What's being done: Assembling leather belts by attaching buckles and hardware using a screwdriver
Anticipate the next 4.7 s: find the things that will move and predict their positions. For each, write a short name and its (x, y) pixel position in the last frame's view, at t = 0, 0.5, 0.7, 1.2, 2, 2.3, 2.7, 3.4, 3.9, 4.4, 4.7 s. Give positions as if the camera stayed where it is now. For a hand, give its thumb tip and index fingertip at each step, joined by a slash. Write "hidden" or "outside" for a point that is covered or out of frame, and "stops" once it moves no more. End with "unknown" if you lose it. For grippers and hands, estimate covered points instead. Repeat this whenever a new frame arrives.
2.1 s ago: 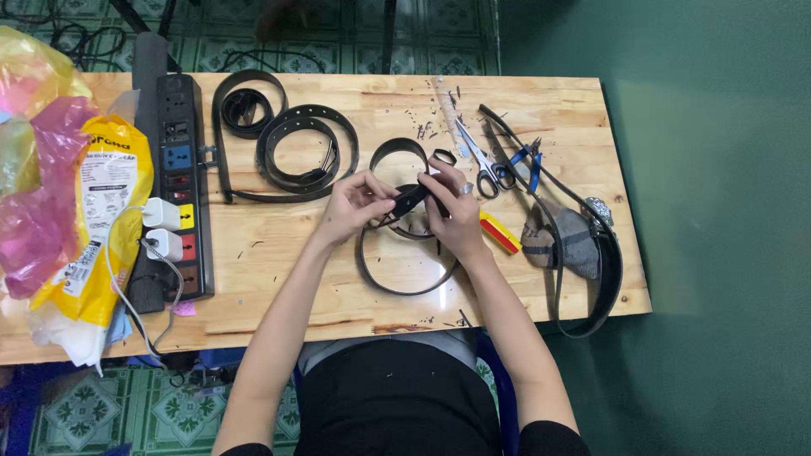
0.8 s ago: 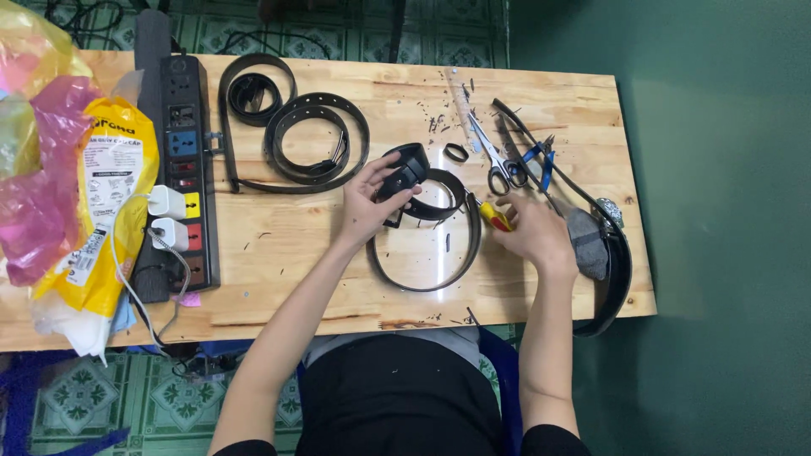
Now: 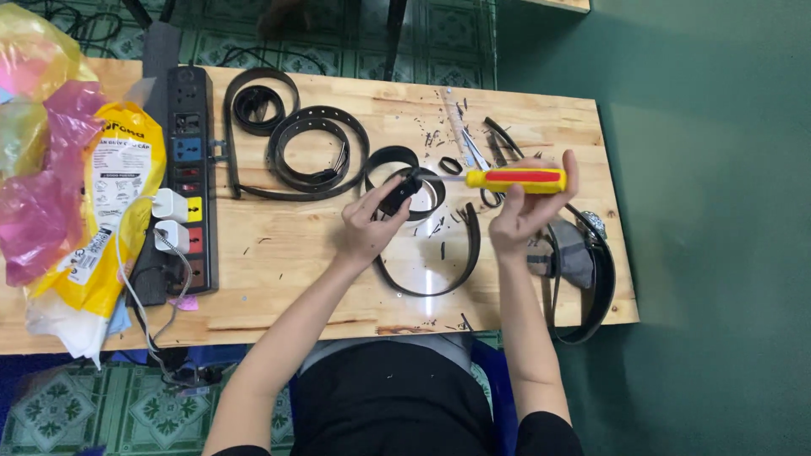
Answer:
yellow and red screwdriver: (501, 180) (484, 201) (472, 215) (464, 223) (481, 208) (469, 219) (458, 225) (459, 231) (464, 231) (463, 226) (472, 233)
left hand: (411, 196)/(403, 177) (405, 193)/(402, 172) (399, 193)/(401, 174) (398, 191)/(399, 169) (399, 195)/(408, 181) (397, 194)/(404, 177) (396, 192)/(405, 180) (408, 200)/(417, 192) (410, 201)/(421, 194) (418, 200)/(424, 188) (414, 199)/(424, 187)
right hand: (517, 182)/(570, 153) (500, 207)/(542, 196) (482, 234)/(526, 224) (474, 246)/(515, 248) (486, 213)/(535, 206) (473, 228)/(522, 229) (445, 234)/(507, 228) (423, 216)/(434, 214) (424, 215)/(430, 216) (427, 209)/(424, 208) (421, 212)/(430, 209)

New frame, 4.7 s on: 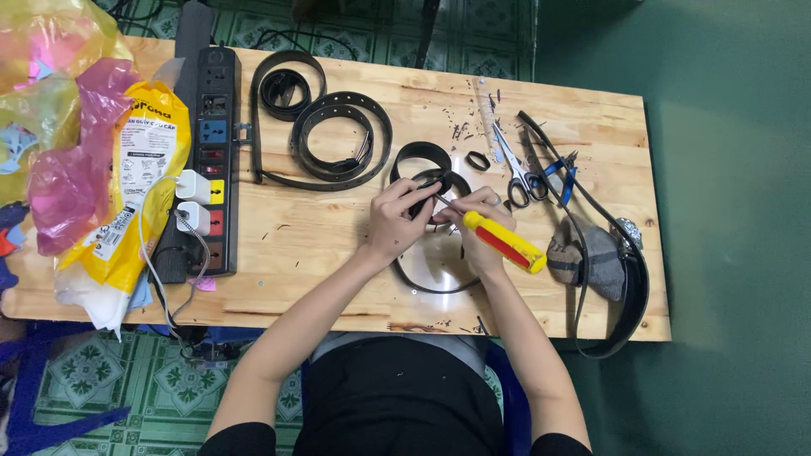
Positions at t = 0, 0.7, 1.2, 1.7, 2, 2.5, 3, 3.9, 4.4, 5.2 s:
yellow and red screwdriver: (492, 234) (508, 207) (475, 228) (494, 228) (482, 226) (485, 231) (504, 209) (490, 206) (493, 207) (506, 205)
right hand: (439, 209)/(449, 206) (456, 198)/(461, 184) (442, 206)/(441, 203) (441, 205)/(455, 207) (442, 207)/(449, 202) (446, 205)/(453, 198) (455, 196)/(461, 188) (450, 200)/(450, 187) (449, 200)/(456, 192) (456, 196)/(461, 174)

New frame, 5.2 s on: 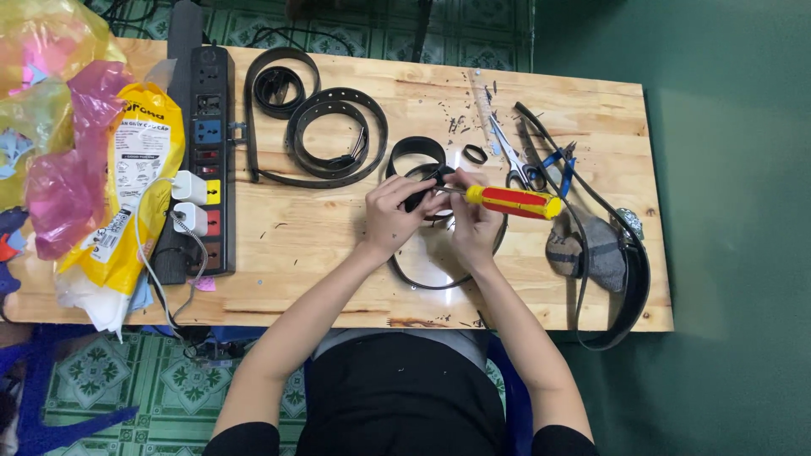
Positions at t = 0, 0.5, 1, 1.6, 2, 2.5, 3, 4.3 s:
yellow and red screwdriver: (502, 199) (508, 181) (490, 231) (533, 155) (515, 155) (494, 164) stops
left hand: (431, 188)/(438, 182) (435, 188)/(439, 184) (432, 187)/(427, 164) (433, 188)/(439, 181) (432, 190)/(438, 184) (433, 191)/(438, 191) stops
right hand: (452, 190)/(456, 168) (458, 189)/(465, 167) (451, 197)/(458, 187) (533, 175)/(536, 166) (517, 181)/(528, 166) (512, 187)/(521, 172) (442, 195)/(440, 182) (440, 197)/(441, 195)

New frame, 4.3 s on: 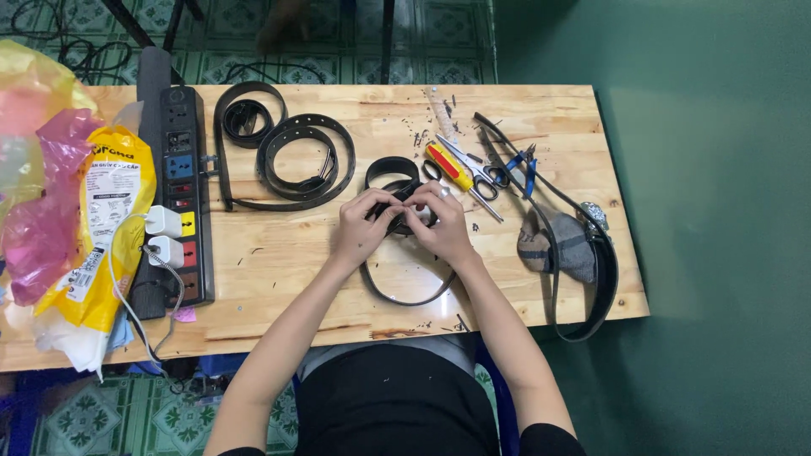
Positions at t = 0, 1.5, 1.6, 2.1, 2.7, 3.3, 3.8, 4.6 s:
metal belt buckle with black leather tab: (390, 212) (389, 210) (389, 210) (389, 209) (385, 218) (383, 213) (384, 214) (374, 215)
left hand: (406, 200)/(400, 206) (408, 209)/(405, 199) (407, 209)/(403, 200) (406, 210)/(396, 184) (392, 215)/(397, 216) (399, 210)/(397, 200) (397, 209)/(403, 194) (386, 200)/(392, 194)
right hand: (404, 206)/(405, 205) (484, 191)/(486, 188) (487, 188)/(490, 184) (435, 191)/(431, 179) (410, 209)/(402, 187) (413, 209)/(406, 190) (413, 210)/(404, 192) (429, 205)/(407, 188)

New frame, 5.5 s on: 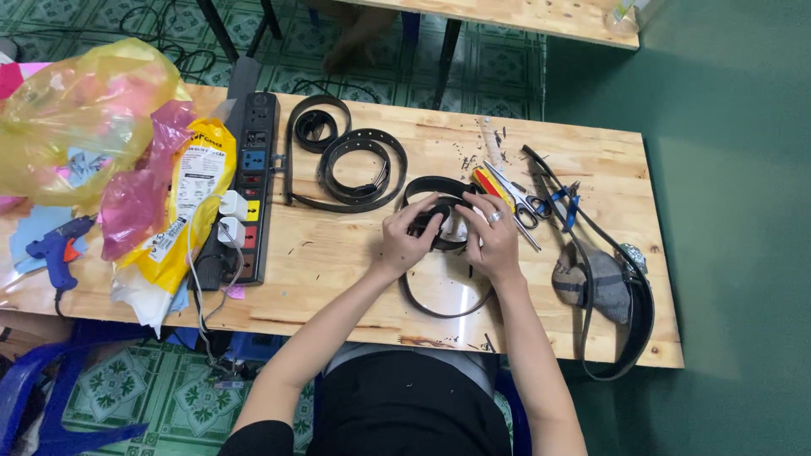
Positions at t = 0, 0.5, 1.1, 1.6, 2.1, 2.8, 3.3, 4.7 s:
metal belt buckle with black leather tab: (422, 222) (427, 225) (429, 227) (432, 229) (434, 229) (431, 228) (433, 228) (443, 218)
left hand: (441, 212)/(440, 192) (446, 214)/(452, 208) (448, 218)/(448, 220) (453, 224)/(454, 224) (454, 218)/(455, 221) (447, 216)/(449, 218) (448, 216)/(450, 218) (441, 213)/(437, 194)
right hand: (476, 219)/(456, 207) (470, 218)/(454, 209) (458, 221)/(449, 220) (455, 223)/(455, 226) (478, 209)/(481, 213) (523, 226)/(525, 224) (528, 223)/(522, 221) (453, 225)/(453, 207)

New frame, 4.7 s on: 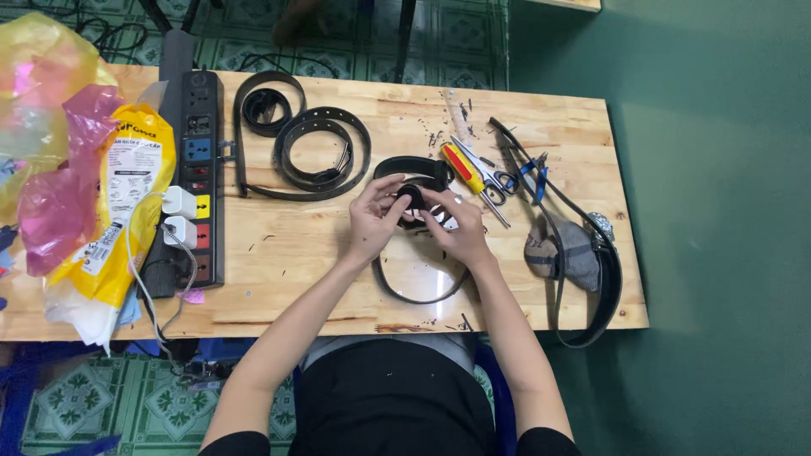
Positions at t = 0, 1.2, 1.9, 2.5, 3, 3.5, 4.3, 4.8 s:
loosely looped black leather belt: (418, 223) (418, 224) (418, 223) (417, 225) (418, 225) (418, 227) (422, 211) (422, 187)
metal belt buckle with black leather tab: (411, 203) (419, 203) (418, 202) (418, 204) (423, 202) (451, 195) (494, 216) (494, 216)
coiled black belt with punched holes and buckle: (322, 152) (322, 152) (322, 152) (322, 152) (322, 152) (322, 152) (322, 152) (320, 131)
left hand: (408, 197)/(403, 177) (412, 197)/(409, 184) (416, 206)/(409, 183) (416, 207)/(408, 182) (412, 199)/(407, 183) (409, 196)/(406, 183) (389, 145)/(387, 127) (391, 134)/(397, 138)
right hand: (421, 209)/(420, 191) (428, 200)/(434, 187) (427, 200)/(433, 188) (429, 200)/(431, 190) (427, 201)/(434, 186) (443, 197)/(451, 184) (429, 138)/(420, 97) (473, 161)/(440, 204)

